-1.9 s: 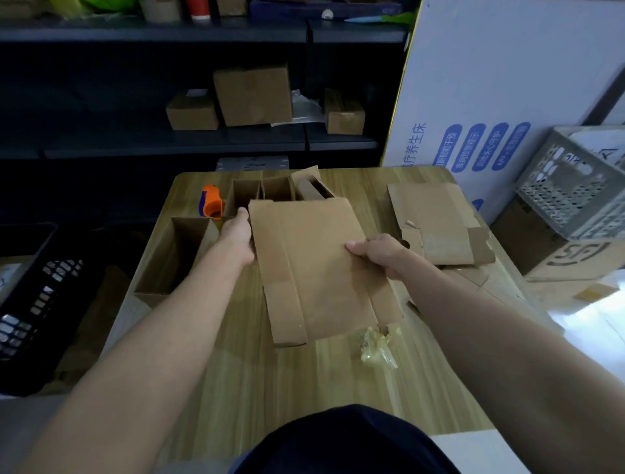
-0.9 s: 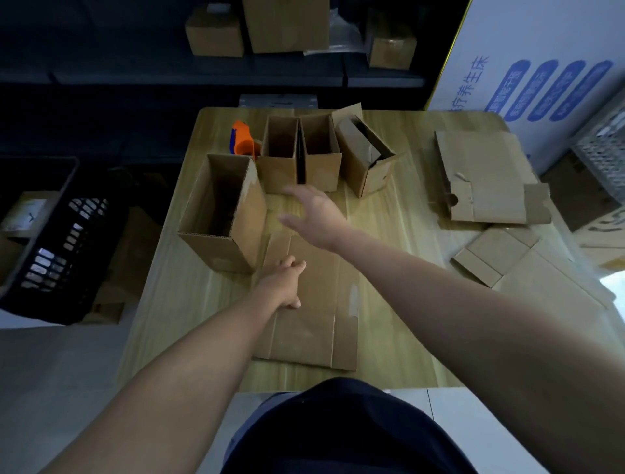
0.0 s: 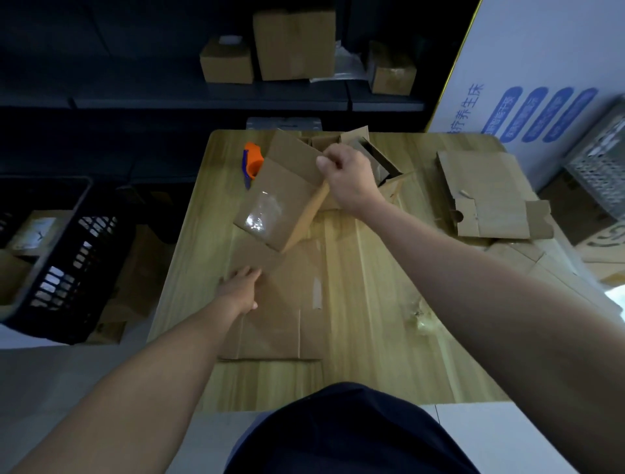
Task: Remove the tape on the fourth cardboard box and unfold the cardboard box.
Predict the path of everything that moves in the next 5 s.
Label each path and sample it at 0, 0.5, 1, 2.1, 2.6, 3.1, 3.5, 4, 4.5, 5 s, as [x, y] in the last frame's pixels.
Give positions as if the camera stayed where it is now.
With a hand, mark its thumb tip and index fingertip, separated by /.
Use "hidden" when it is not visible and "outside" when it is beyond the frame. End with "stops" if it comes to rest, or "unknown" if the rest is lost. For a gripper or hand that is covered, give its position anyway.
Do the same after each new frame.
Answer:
flattened brown cardboard box: [276, 303] [300, 282] stops
large brown cardboard box: [285, 193] [356, 206] [401, 232] [409, 232] [417, 236] [418, 238] [417, 238] [406, 232] [392, 235] [375, 241]
strip of clear packing tape: hidden hidden hidden hidden hidden hidden hidden [367, 223] [382, 191] [373, 212]
left hand: [255, 303]/[256, 265] [326, 204]/[317, 193] [387, 242]/[365, 199] [382, 220]/[375, 212] [391, 214]/[389, 216] [408, 221]/[403, 214] [399, 219]/[405, 221] [362, 212]/[356, 215] [372, 180]/[370, 175] [383, 214]/[364, 195]
right hand: [320, 156]/[318, 163] [390, 166]/[385, 180] [442, 185]/[434, 197] [408, 210]/[431, 176] [413, 245]/[419, 187] [414, 245]/[418, 187] [414, 244]/[416, 186] [408, 237]/[415, 183] [393, 231]/[380, 171] [392, 239]/[391, 180]

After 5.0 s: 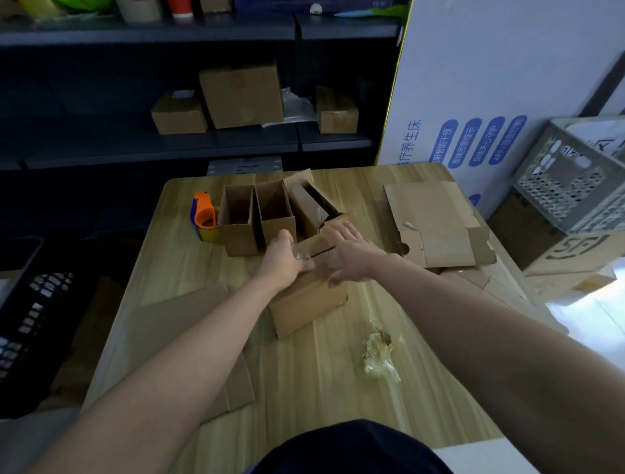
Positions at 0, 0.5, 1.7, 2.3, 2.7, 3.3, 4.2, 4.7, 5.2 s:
large brown cardboard box: [310, 288] [322, 279] [326, 276] [326, 274] [336, 271] [401, 242] [415, 254] [342, 271] [315, 288]
strip of clear packing tape: [306, 259] [276, 254] [292, 259] [291, 259] [275, 251] [265, 251] [391, 343] [390, 351] [390, 351]
left hand: [316, 260]/[296, 243] [261, 244]/[260, 245] [293, 254]/[279, 231] [302, 260]/[287, 253] [266, 262]/[248, 255] [236, 264]/[230, 262] [382, 340]/[372, 327] [273, 254]/[278, 258] [272, 274]/[266, 269]
right hand: [327, 285]/[323, 225] [337, 290]/[323, 231] [324, 289]/[318, 230] [323, 289]/[317, 230] [332, 287]/[329, 229] [405, 266]/[425, 205] [419, 279]/[443, 216] [350, 295]/[350, 228] [314, 258]/[336, 233]

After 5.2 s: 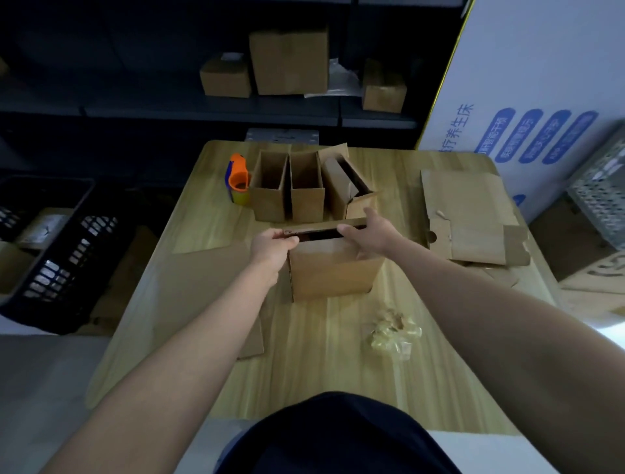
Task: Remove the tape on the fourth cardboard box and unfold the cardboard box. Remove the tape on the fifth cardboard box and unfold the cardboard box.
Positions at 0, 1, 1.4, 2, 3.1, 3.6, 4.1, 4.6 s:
large brown cardboard box: [334, 259] [334, 253] [322, 250] [321, 238] [235, 292] [213, 298] [200, 281] [186, 276]
left hand: [295, 239]/[290, 233] [308, 238]/[294, 216] [299, 234]/[268, 214] [250, 214]/[249, 208] [207, 295]/[195, 293] [179, 298]/[170, 295] [181, 281]/[151, 262] [207, 231]/[219, 226]
right hand: [337, 229]/[363, 209] [353, 231]/[373, 218] [369, 209]/[364, 215] [350, 218]/[348, 227] [273, 281]/[273, 281] [234, 297]/[236, 294] [223, 282]/[231, 278] [323, 197]/[325, 185]

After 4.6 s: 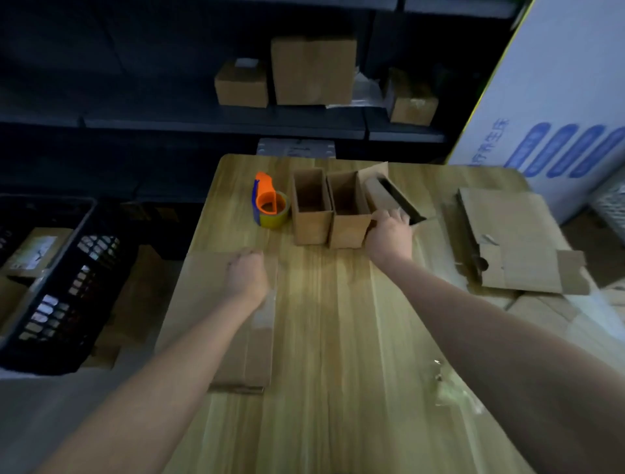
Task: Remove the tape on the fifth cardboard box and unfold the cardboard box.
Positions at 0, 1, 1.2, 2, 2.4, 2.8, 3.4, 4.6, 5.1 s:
small brown cardboard box with loose flaps: [389, 198] [423, 242] [422, 260] [364, 311] [363, 312] [355, 298] [369, 301] [369, 306] [368, 308]
left hand: [246, 268]/[257, 260] [414, 257]/[396, 213] [440, 300]/[424, 225] [376, 334]/[349, 285] [369, 319]/[354, 285] [351, 290]/[326, 277] [342, 277]/[333, 294] [369, 293]/[372, 290] [391, 298]/[380, 282]
right hand: [380, 229]/[378, 213] [462, 209]/[455, 210] [467, 223]/[460, 229] [390, 326]/[381, 266] [390, 324]/[381, 266] [391, 288]/[412, 243] [414, 277]/[397, 265] [388, 312]/[385, 269] [390, 309]/[386, 267]

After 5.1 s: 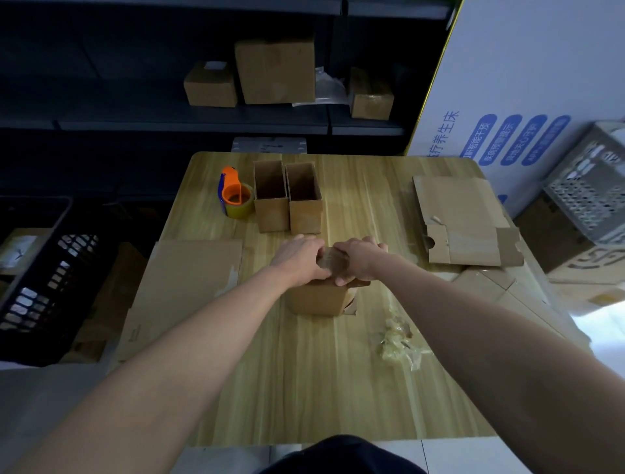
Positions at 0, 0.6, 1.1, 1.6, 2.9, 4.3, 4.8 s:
small brown cardboard box with loose flaps: [322, 283] [323, 281] [325, 275] [340, 280] [335, 289] stops
left hand: [333, 270]/[324, 256] [320, 299]/[323, 244] [306, 247]/[296, 262] [317, 257]/[309, 269] [325, 264]/[331, 258] [334, 259]/[335, 261] [330, 258]/[333, 262]
right hand: [333, 280]/[333, 244] [334, 279]/[340, 238] [350, 257]/[362, 249] [356, 253]/[356, 246] [346, 287]/[346, 243] [347, 291]/[347, 250] [346, 293]/[345, 250]

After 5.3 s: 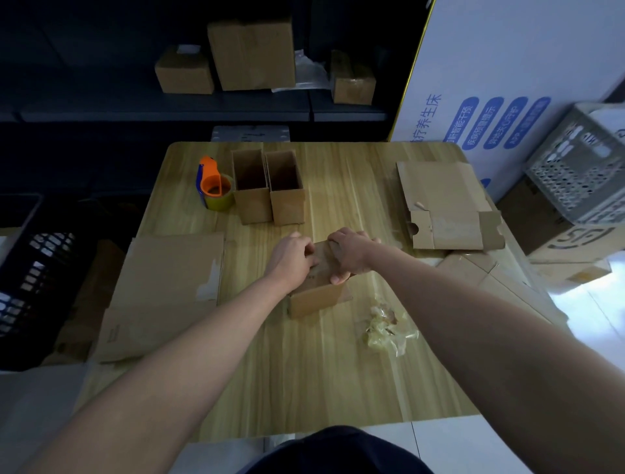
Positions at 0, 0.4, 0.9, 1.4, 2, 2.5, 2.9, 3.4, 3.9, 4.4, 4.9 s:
small brown cardboard box with loose flaps: [318, 280] [319, 281] [319, 279] [320, 281] [318, 280] [314, 277] [312, 279] [307, 276] [306, 270] [319, 256] [317, 274]
left hand: [319, 257]/[313, 252] [310, 250]/[313, 254] [312, 252]/[313, 252] [307, 248]/[308, 243] [316, 247]/[317, 251] [272, 237]/[276, 240] [292, 266]/[272, 261] [290, 263]/[283, 264] [301, 241]/[302, 240] [269, 236]/[268, 228] [302, 254]/[292, 250]
right hand: [329, 283]/[329, 237] [332, 285]/[330, 240] [328, 282]/[329, 237] [330, 279]/[329, 238] [329, 280]/[328, 237] [326, 281]/[329, 238] [328, 278]/[317, 231] [318, 303]/[307, 230] [314, 291]/[324, 220] [337, 276]/[351, 212] [319, 298]/[320, 239]

